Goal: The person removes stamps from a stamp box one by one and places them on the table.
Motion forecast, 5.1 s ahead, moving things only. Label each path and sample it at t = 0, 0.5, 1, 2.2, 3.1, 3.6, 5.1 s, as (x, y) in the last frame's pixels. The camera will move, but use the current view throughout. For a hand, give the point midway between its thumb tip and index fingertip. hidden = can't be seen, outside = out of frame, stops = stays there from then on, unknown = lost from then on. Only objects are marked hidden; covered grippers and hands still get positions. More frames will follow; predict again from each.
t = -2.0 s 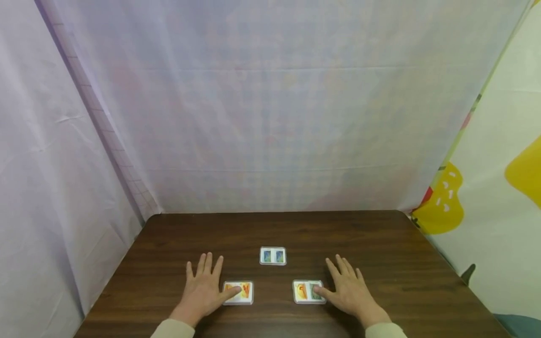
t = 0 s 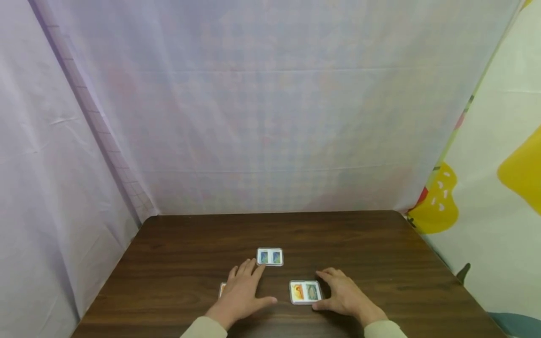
left hand: (278, 277) (291, 284) (297, 288) (302, 289) stops

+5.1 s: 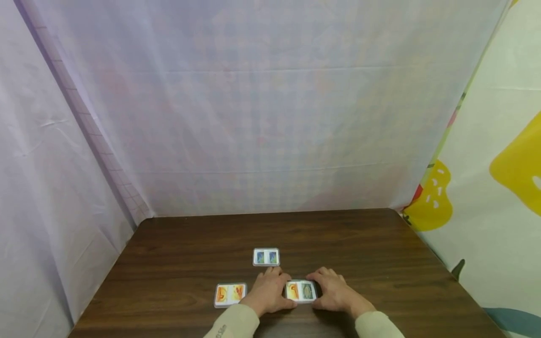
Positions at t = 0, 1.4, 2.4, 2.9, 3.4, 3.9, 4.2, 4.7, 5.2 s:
clear plastic stamp box lid: (300, 291) (293, 287) (274, 282) (268, 287) (267, 290) stops
left hand: (301, 289) (295, 283) (276, 281) (271, 285) (269, 288) (268, 287) (269, 286) (275, 285) (283, 282)

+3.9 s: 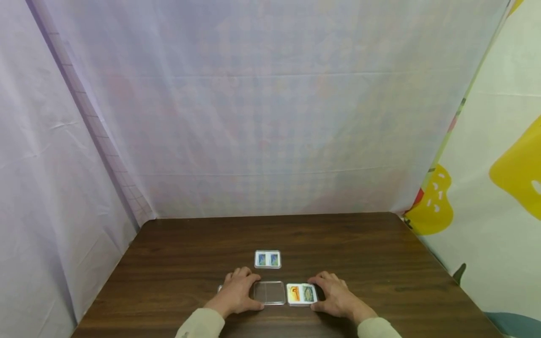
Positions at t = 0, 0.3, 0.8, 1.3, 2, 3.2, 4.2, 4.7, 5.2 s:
left hand: (270, 289) (271, 288) (277, 287) (285, 284) (297, 283) stops

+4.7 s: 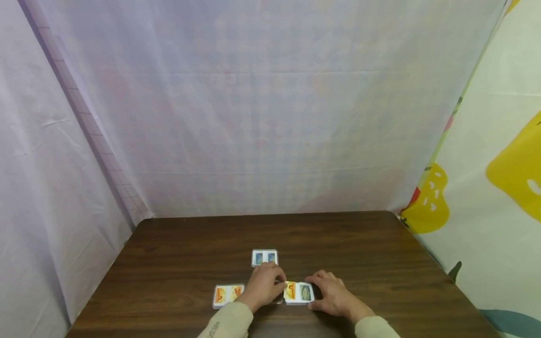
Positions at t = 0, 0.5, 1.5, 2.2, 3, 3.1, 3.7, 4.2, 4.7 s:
yellow and orange stamp: (290, 290) (291, 291) (287, 295) (291, 314) (289, 317) stops
left hand: (293, 281) (294, 283) (290, 290) (294, 308) (291, 307) (290, 307) (291, 305) (293, 298) (299, 288)

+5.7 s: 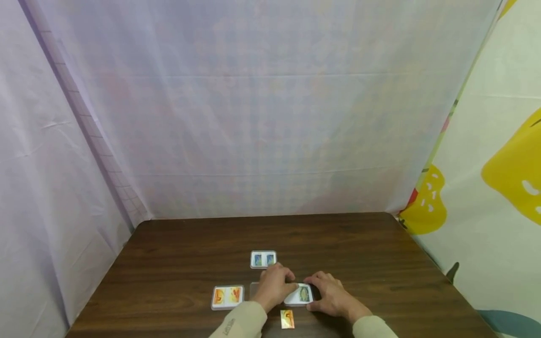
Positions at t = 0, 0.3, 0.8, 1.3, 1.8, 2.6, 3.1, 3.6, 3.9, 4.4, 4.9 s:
gray-green stamp with white border: (303, 294) (303, 294) (303, 294) (304, 294) (303, 294) (300, 292) (300, 292) (299, 291) (296, 285) (293, 288) (298, 304)
left hand: (303, 280) (306, 281) (307, 281) (307, 284) (305, 283) (303, 281) (303, 281) (302, 281) (299, 280) (296, 282) (301, 297)

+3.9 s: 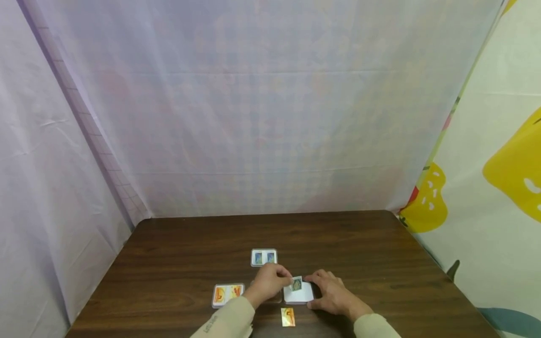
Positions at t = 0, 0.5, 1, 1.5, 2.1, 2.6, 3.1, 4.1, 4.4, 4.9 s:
gray-green stamp with white border: (297, 284) (294, 286) (299, 303) (308, 320) stops
left hand: (300, 278) (297, 280) (302, 295) (309, 311) (306, 307) (306, 307) (303, 301) (272, 282) (266, 282) (266, 286)
right hand: (312, 289) (313, 289) (312, 290) (313, 290) (313, 290) (312, 290) (313, 289) (300, 282) (292, 282) (283, 284)

